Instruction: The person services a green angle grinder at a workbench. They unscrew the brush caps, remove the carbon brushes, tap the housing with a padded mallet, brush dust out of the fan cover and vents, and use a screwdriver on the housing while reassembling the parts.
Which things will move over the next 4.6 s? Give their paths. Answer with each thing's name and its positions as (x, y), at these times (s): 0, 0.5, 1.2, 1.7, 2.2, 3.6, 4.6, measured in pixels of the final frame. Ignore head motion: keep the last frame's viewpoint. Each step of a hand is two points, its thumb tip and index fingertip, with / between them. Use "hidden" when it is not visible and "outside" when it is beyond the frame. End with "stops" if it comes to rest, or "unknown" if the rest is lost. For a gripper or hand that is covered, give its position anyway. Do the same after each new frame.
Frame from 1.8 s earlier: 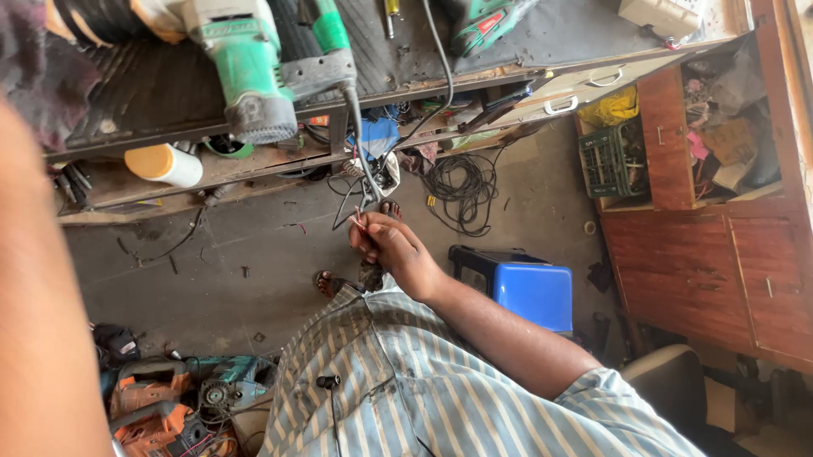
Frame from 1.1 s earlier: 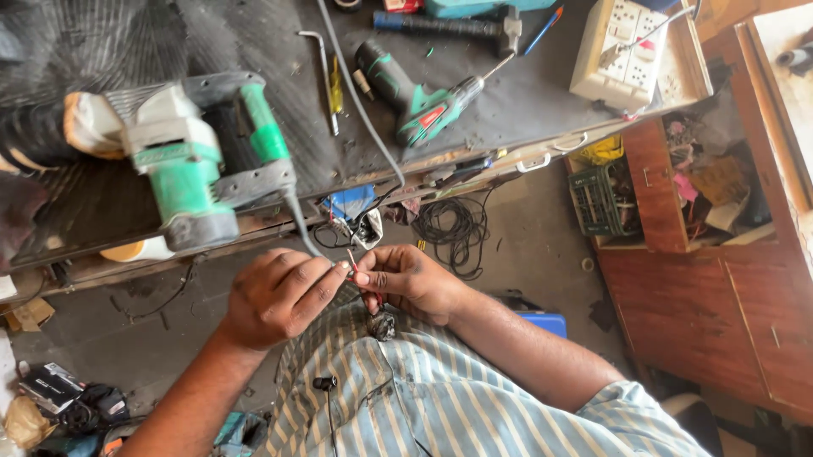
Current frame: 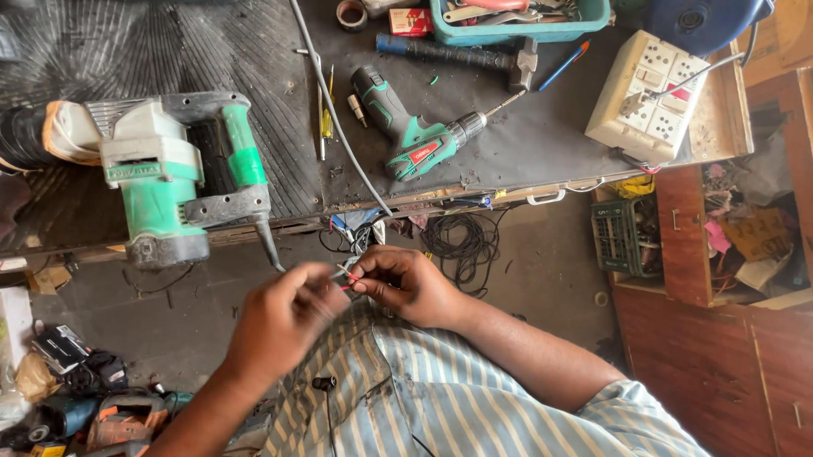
grey power cord with taped plug and red wires: (352, 274) (352, 278) (359, 274) (359, 273) (358, 274) (346, 285) (290, 294)
left hand: (335, 289)/(331, 281) (333, 293)/(337, 310) (350, 310)/(326, 272) (350, 306)/(344, 292) (342, 292)/(344, 290) (334, 289)/(332, 295) (254, 300)/(263, 283)
right hand: (358, 289)/(354, 284) (362, 290)/(355, 283) (372, 283)/(364, 276) (375, 280)/(369, 276) (374, 279)/(364, 272) (354, 296)/(350, 287) (301, 305)/(298, 299)

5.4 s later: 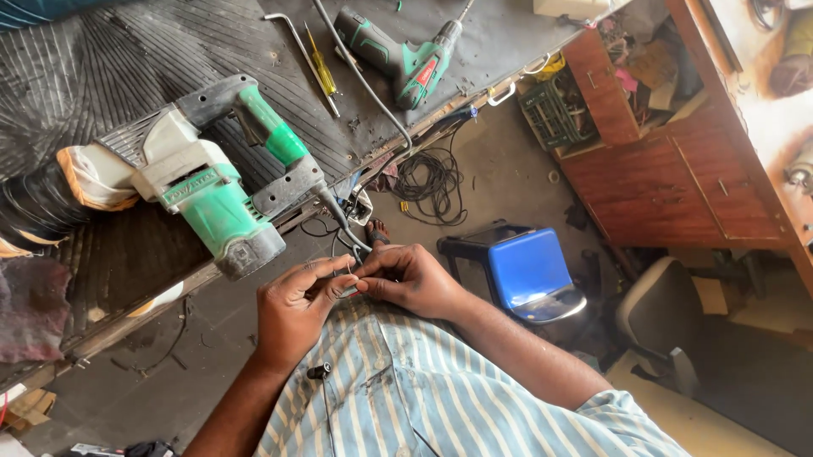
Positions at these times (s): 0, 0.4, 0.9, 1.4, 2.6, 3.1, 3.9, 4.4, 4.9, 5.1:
grey power cord with taped plug and red wires: (356, 269) (349, 279) (346, 278) (353, 264) (360, 259) (370, 257) (506, 169) (551, 111) (505, 27) (501, 20)
left hand: (350, 280)/(346, 258) (336, 290)/(336, 270) (336, 296)/(330, 286) (320, 275)/(315, 262) (342, 268)/(340, 256) (350, 233)/(355, 229) (475, 101)/(485, 109) (495, 71)/(496, 82) (348, 172)/(339, 160) (261, 217)/(248, 205)
right hand: (362, 287)/(354, 284) (350, 298)/(344, 292) (344, 299)/(339, 295) (359, 259)/(353, 256) (365, 259)/(358, 253) (391, 237)/(392, 229) (478, 158)/(508, 130) (526, 95)/(536, 79) outside outside

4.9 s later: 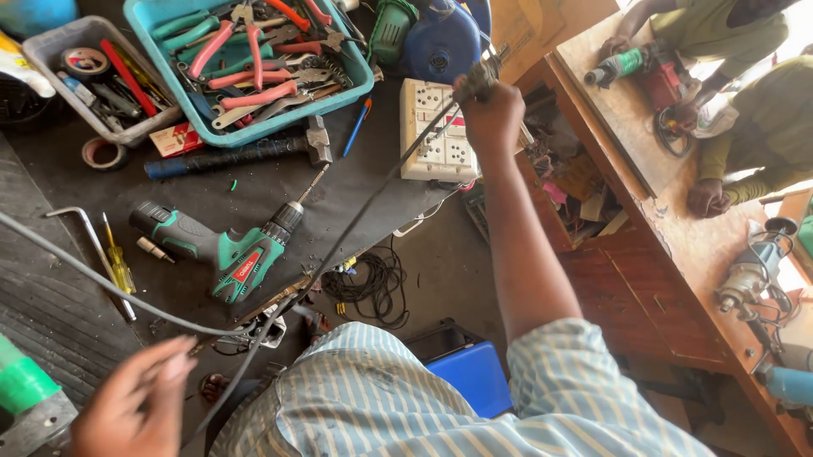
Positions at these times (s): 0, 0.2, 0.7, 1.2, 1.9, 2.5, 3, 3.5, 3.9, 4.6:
green and white power tool: (25, 400) (25, 400) (25, 400) (25, 400) (25, 400) outside stops
grey power cord with taped plug and red wires: (394, 171) (391, 163) (393, 163) (386, 170) (379, 205) (409, 160) stops
left hand: (178, 354)/(175, 334) (97, 385)/(87, 367) (140, 410)/(148, 368) (103, 421)/(109, 375) (65, 408)/(3, 405) (91, 327)/outside (97, 324)/outside (97, 322)/outside stops
right hand: (456, 79)/(470, 100) (450, 65)/(457, 62) (445, 75)/(453, 75) (431, 73)/(440, 74) (435, 75)/(448, 64) (451, 62)/(456, 64) (458, 68)/(460, 67) (461, 72)/(456, 66) stops

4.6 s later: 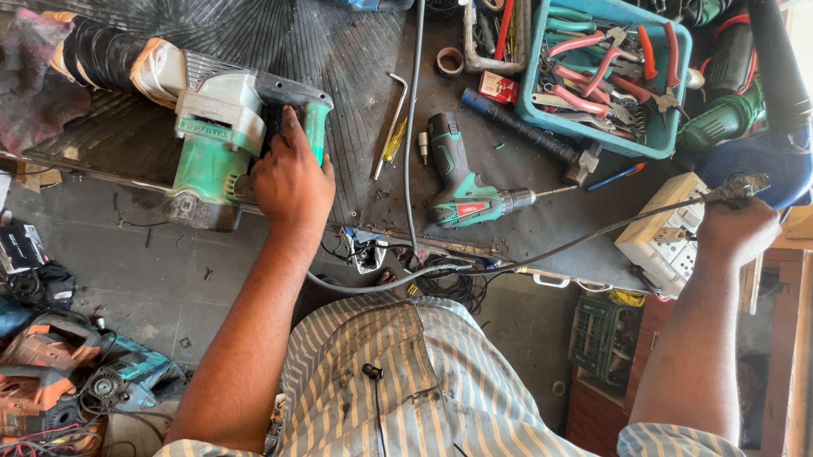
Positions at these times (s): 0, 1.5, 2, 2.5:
green and white power tool: (220, 127) (268, 219) (267, 220) (256, 184)
grey power cord with taped plug and red wires: (603, 231) hidden hidden (641, 298)
left hand: (325, 158)/(283, 108) (353, 218)/(362, 177) (354, 217)/(363, 177) (348, 198)/(352, 160)

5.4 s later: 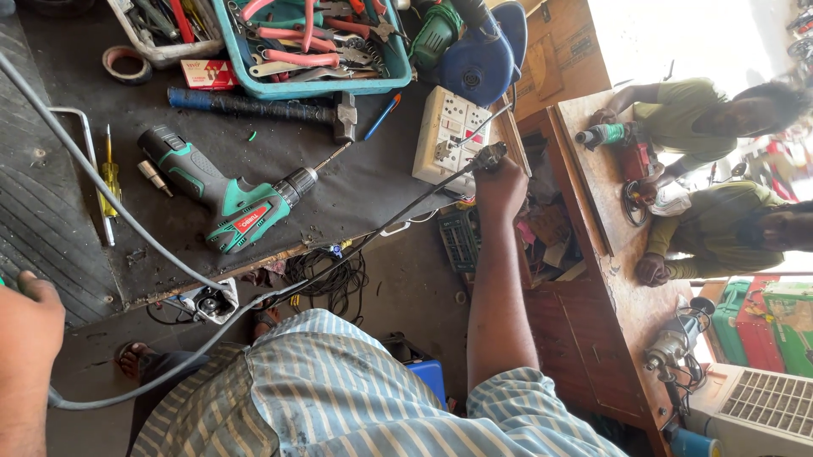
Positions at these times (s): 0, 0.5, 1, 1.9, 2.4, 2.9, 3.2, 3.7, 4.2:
grey power cord with taped plug and red wires: (400, 216) (394, 219) (331, 241) stops
thin grey lead with plug: (460, 142) (460, 142) (475, 128) (529, 119) (510, 142) hidden hidden hidden hidden
right hand: (477, 165)/(488, 166) (484, 164)/(491, 159) (449, 136)/(463, 125) (520, 119)/(530, 133) (508, 152)/(509, 150) (204, 279)/(207, 232) (45, 336)/(79, 274) (31, 308)/(47, 235) (116, 212)/(113, 184)

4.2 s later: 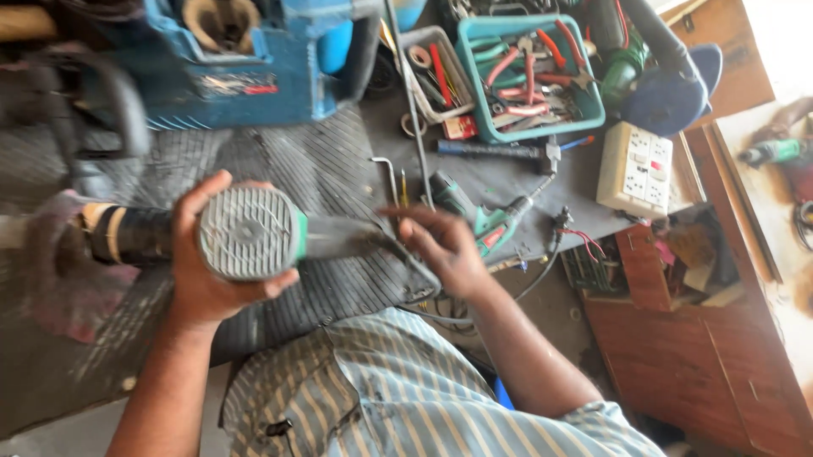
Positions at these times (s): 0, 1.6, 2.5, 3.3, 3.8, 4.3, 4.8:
green and white power tool: (248, 235) (246, 278) (258, 289) (263, 278) (261, 276) (128, 318) (128, 318)
screwdriver with pink and white padded handle: hidden (44, 63) (44, 63) (55, 74) outside (6, 109) (319, 166)
dirty maroon rag: (70, 273) (75, 308) (62, 318) stops
left hand: (287, 287)/(224, 178) (93, 288)/(68, 261) unknown
right hand: (409, 230)/(394, 209) (344, 284)/(350, 227) (285, 345)/(314, 244) (302, 336)/(334, 233) (301, 349)/(333, 233) (384, 278)/(371, 163) unknown

